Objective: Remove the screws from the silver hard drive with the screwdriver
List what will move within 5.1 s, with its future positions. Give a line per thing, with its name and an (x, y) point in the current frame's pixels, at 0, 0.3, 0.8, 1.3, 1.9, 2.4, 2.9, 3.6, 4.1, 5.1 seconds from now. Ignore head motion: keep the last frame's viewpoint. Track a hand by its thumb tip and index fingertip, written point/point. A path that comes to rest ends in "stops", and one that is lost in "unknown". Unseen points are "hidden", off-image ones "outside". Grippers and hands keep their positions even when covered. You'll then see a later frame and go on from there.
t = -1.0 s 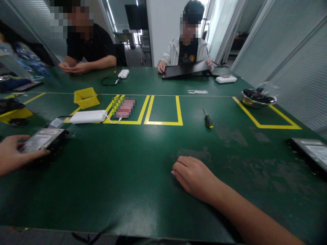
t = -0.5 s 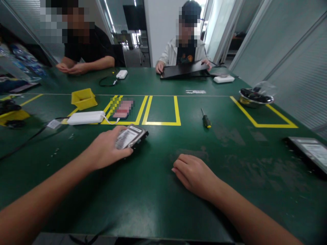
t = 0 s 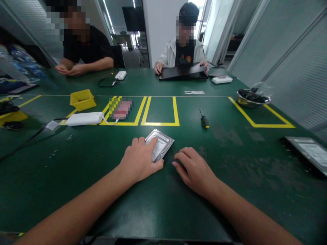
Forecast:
silver hard drive: (156, 148) (168, 161) stops
tiny silver screw: (69, 137) (69, 137) hidden hidden hidden hidden (154, 138) (156, 137) stops
left hand: (162, 159)/(156, 142) (166, 164)/(166, 154) (91, 138)/(86, 137) (74, 133)/(69, 135) (84, 135)/(87, 133) (151, 134)/(154, 134) (155, 133)/(156, 136) (156, 138)/(156, 138) (156, 139)/(159, 140) (158, 140)/(158, 141)
right hand: (176, 162)/(174, 162) (170, 179)/(168, 152) (165, 193)/(160, 161) unknown

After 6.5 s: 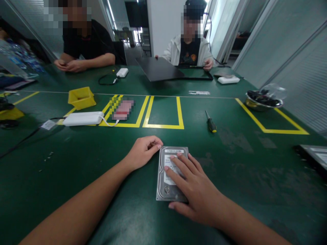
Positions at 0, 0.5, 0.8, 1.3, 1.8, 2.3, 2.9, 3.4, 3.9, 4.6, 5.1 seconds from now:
black and yellow screwdriver: (211, 123) (211, 123) (211, 123) (211, 123) (211, 123) (219, 123) (229, 116) (185, 117) (168, 126) stops

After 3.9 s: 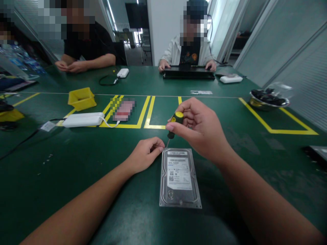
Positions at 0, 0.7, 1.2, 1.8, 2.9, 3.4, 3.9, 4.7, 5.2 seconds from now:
right hand: (165, 128)/(180, 119) (165, 128)/(178, 119) (166, 127)/(179, 118) (166, 127)/(178, 118) (167, 126)/(179, 118) (168, 125)/(179, 117) (168, 125)/(178, 117) (166, 126)/(174, 117) (166, 127)/(167, 117)

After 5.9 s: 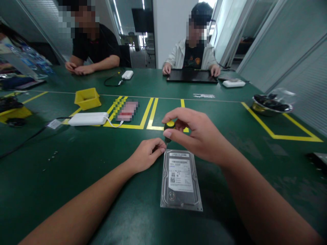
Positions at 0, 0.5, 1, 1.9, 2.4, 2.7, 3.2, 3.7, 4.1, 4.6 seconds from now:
black and yellow screwdriver: (168, 133) (170, 127) (167, 131) (166, 132) (167, 133) (168, 134) (169, 135) (171, 140) stops
left hand: (164, 148)/(164, 151) (164, 149)/(164, 151) (164, 149)/(164, 151) (164, 148)/(163, 151) (164, 148)/(164, 151) (165, 149)/(165, 152) (166, 150)/(165, 152) (167, 153)/(166, 154) (168, 153)/(166, 154) (166, 156)/(166, 155)
right hand: (166, 131)/(164, 126) (170, 122)/(164, 116) (173, 125)/(161, 120) (169, 125)/(161, 121) (172, 126)/(165, 127) (173, 125)/(164, 126) (173, 126)/(163, 125) (176, 129)/(164, 128) stops

